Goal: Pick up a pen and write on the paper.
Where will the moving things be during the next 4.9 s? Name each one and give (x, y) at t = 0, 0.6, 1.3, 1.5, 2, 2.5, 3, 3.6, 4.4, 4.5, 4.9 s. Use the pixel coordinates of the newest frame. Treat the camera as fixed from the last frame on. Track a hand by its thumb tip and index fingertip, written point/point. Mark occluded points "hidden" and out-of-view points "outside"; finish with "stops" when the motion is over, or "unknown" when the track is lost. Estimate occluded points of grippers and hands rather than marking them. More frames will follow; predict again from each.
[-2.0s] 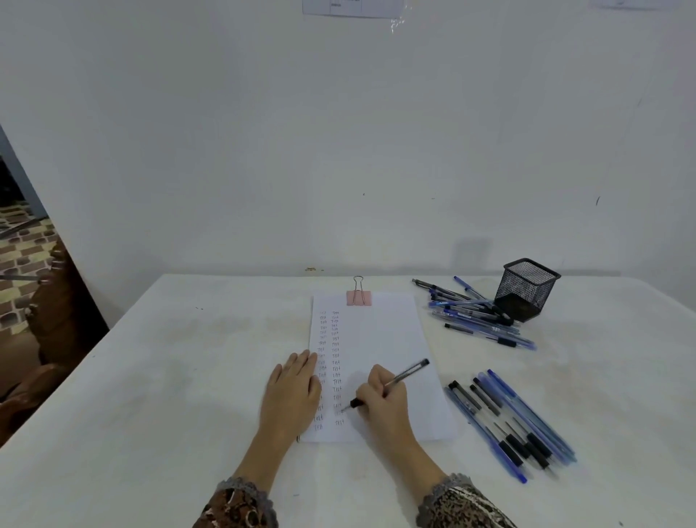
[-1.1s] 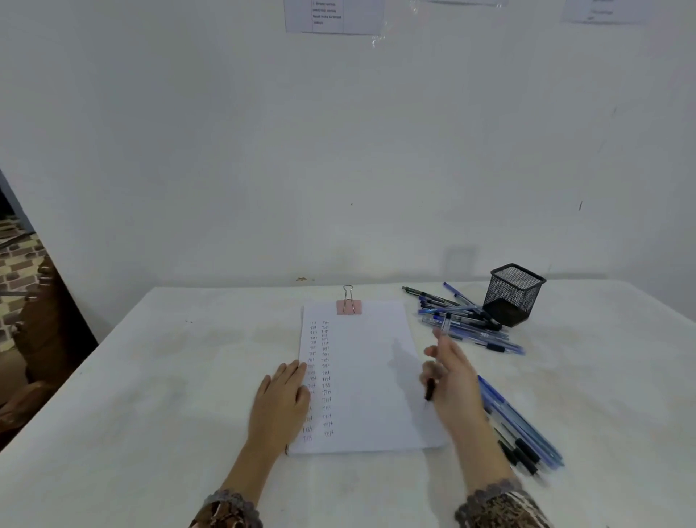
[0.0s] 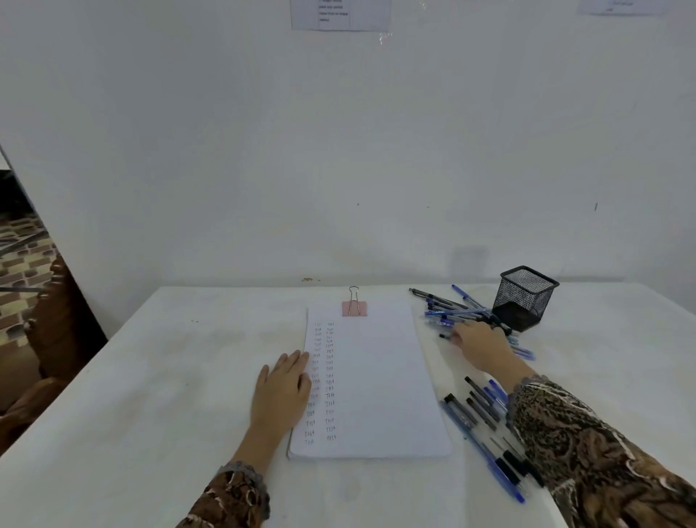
clear pen with black grip: (468, 343) (426, 298) (374, 290) (362, 290) (359, 295) (359, 297) (359, 298) (375, 301) (401, 329) (404, 331) (461, 350)
right hand: (454, 333)/(455, 332) (476, 270)/(443, 272) (351, 301)/(360, 296) (347, 308)/(355, 303) (345, 315)/(359, 309) (344, 318)/(355, 311) (347, 317)/(358, 312) (350, 311)/(366, 311) (411, 313)/(408, 311) (415, 319)/(414, 316) (451, 345)/(451, 345)

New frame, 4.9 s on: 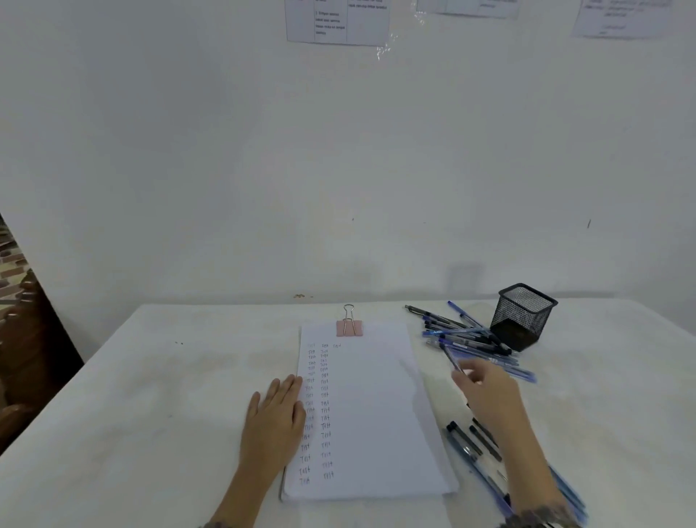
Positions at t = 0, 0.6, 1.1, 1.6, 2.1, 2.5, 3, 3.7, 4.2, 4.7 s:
clear pen with black grip: (462, 373) (500, 432) (502, 439) hidden hidden hidden hidden hidden hidden hidden
slim clear pen with dark ink: (495, 360) (495, 360) (481, 350) (381, 396) (381, 369) (370, 374) (370, 394) (375, 313) (355, 316) (354, 317)
clear pen cap: hidden hidden hidden (338, 405) (324, 396) (324, 395) (328, 396) (401, 308) (377, 304) (379, 303)
left hand: (294, 406)/(295, 369) (296, 395)/(294, 370) (296, 406)/(295, 370) (337, 409)/(342, 396) (319, 395)/(324, 405) (316, 397)/(323, 406) (314, 391)/(323, 388) (305, 396)/(300, 362) stops
right hand: (453, 369)/(452, 369) (471, 416)/(485, 414) (465, 345)/(465, 340) (353, 407)/(347, 417) (383, 345)/(378, 344) (383, 362)/(381, 364) (374, 393)/(368, 385) (344, 331)/(361, 328) (337, 341)/(347, 336) (339, 340)/(348, 338)

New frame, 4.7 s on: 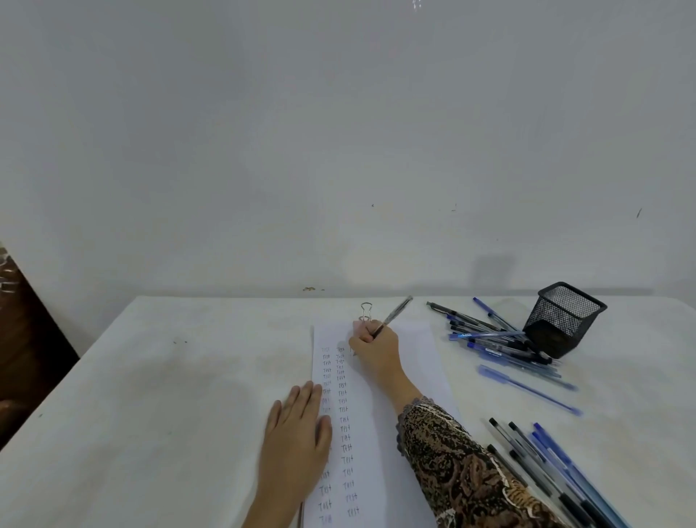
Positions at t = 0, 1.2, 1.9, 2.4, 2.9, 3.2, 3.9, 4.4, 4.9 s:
slim clear pen with dark ink: (382, 327) (401, 332) (406, 425) (423, 407) (419, 416) (421, 416) (413, 415) (397, 418) (425, 426)
clear pen cap: (403, 304) (412, 304) (351, 425) (343, 412) (347, 419) (347, 415) (348, 417) (348, 420) (376, 395)
left hand: (320, 418)/(313, 370) (320, 420)/(316, 367) (354, 439)/(351, 420) (340, 415)/(342, 416) (343, 418)/(347, 418) (343, 416)/(346, 419) (344, 417)/(346, 422) (346, 419)/(350, 414) (344, 425)/(346, 396)
right hand: (357, 345)/(369, 345) (396, 314)/(391, 339) (367, 418)/(379, 426) (436, 379)/(428, 386) (437, 389)/(428, 394) (452, 392)/(441, 397) (448, 392)/(438, 399) (407, 397)/(403, 403) (440, 425)/(417, 413)

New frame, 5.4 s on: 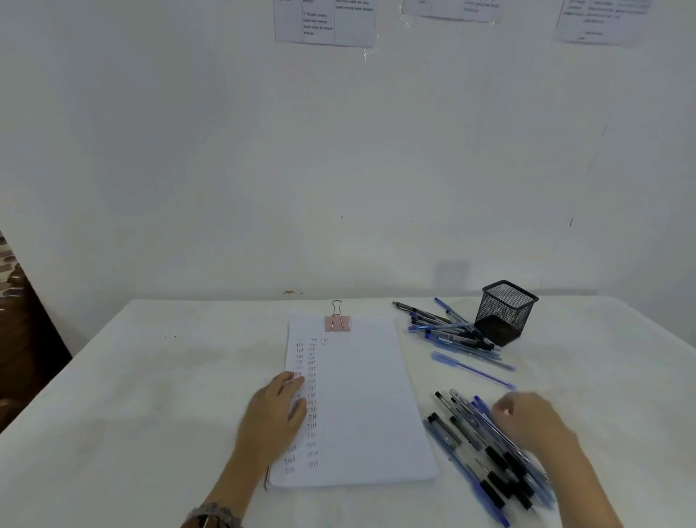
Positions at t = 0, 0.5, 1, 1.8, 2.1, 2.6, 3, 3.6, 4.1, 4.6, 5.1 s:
translucent light blue pen: (473, 370) (450, 341) (356, 399) (359, 380) (356, 381) (346, 378) (375, 292) (352, 316) (342, 318) stops
translucent blue pen cap: (444, 359) (425, 330) (314, 401) (314, 392) (315, 395) (311, 388) (375, 260) (369, 300) (356, 302) stops
left hand: (301, 399)/(300, 375) (301, 399)/(301, 373) (317, 396)/(317, 396) (310, 396)/(309, 390) (311, 399)/(313, 396) (311, 390)/(311, 388) (305, 394)/(296, 357) (304, 395)/(304, 364) (307, 399)/(305, 380) (307, 401)/(305, 385) (300, 394)/(301, 359)
right hand: (491, 406)/(490, 413) (436, 332)/(434, 328) (325, 404)/(325, 404) (384, 363)/(373, 374) (378, 363)/(369, 375) (353, 374)/(354, 374) (374, 312)/(367, 315) (329, 329)/(345, 329) (325, 335)/(336, 332) (329, 333)/(339, 332) (331, 330)/(342, 333)

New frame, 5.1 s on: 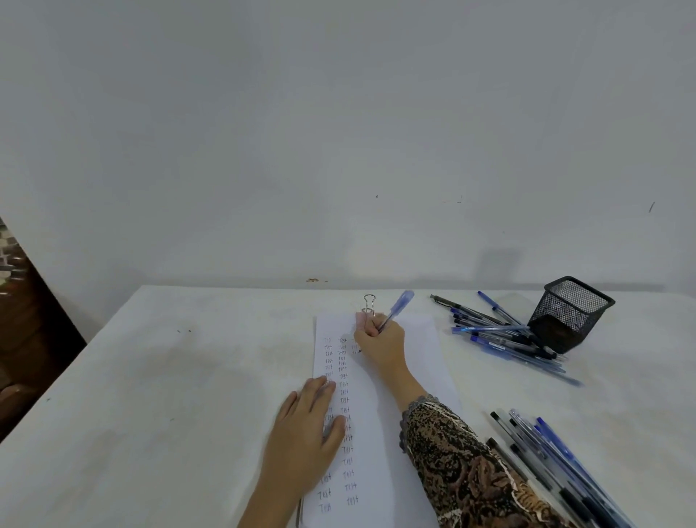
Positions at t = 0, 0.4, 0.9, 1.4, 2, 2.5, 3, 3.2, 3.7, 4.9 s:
translucent light blue pen: (386, 322) (415, 329) (382, 378) (403, 401) (411, 385) (405, 395) (381, 403) (386, 403) (538, 412) (533, 446)
translucent blue pen cap: (402, 302) (439, 317) (346, 368) (357, 410) (352, 414) (352, 413) (348, 419) (349, 414) (500, 382) (500, 416)
left hand: (335, 416)/(333, 367) (340, 416)/(335, 393) (346, 410)/(334, 369) (341, 413)/(345, 409) (360, 419)/(346, 427) (349, 422)/(345, 431) (340, 416)/(343, 438) (339, 418)/(338, 434) (345, 421)/(344, 396) (342, 423)/(338, 396)
right hand: (364, 330)/(380, 337) (412, 304)/(407, 335) (366, 372)/(358, 370) (388, 395)/(413, 412) (401, 385)/(400, 390) (415, 375)/(400, 395) (367, 404)/(362, 420) (399, 410)/(402, 409) (557, 426)/(537, 407) (520, 354)/(515, 342)

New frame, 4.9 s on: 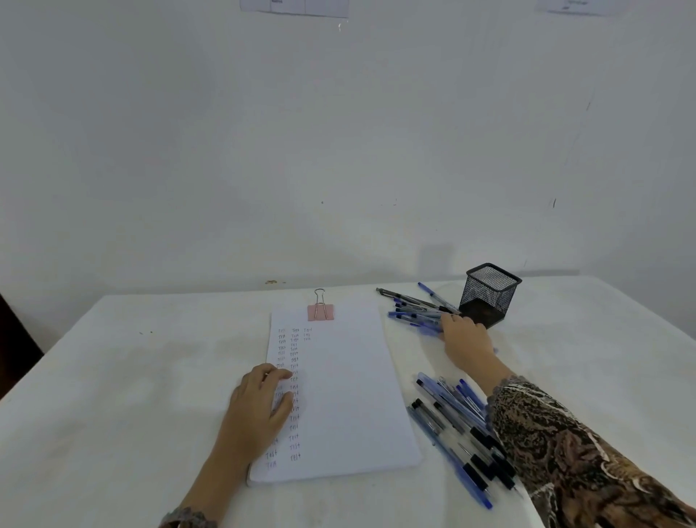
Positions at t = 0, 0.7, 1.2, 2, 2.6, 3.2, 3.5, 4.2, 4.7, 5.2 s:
dark blue pen: (448, 333) (405, 308) (339, 311) (329, 313) (324, 315) (324, 316) (323, 317) (319, 365) (363, 365) (476, 404)
left hand: (288, 393)/(288, 376) (289, 394)/(286, 382) (288, 391)/(280, 353) (293, 392)/(287, 370) (287, 390)/(281, 352) (286, 390)/(281, 350) (287, 392)/(282, 352) (280, 389)/(282, 366) stops
right hand: (447, 329)/(444, 320) (437, 275)/(416, 290) (361, 298)/(325, 303) (311, 328)/(324, 322) (310, 331)/(322, 326) (312, 329)/(323, 325) (312, 331)/(323, 327) (304, 363)/(299, 358) (361, 361)/(349, 344) (465, 389)/(467, 390)

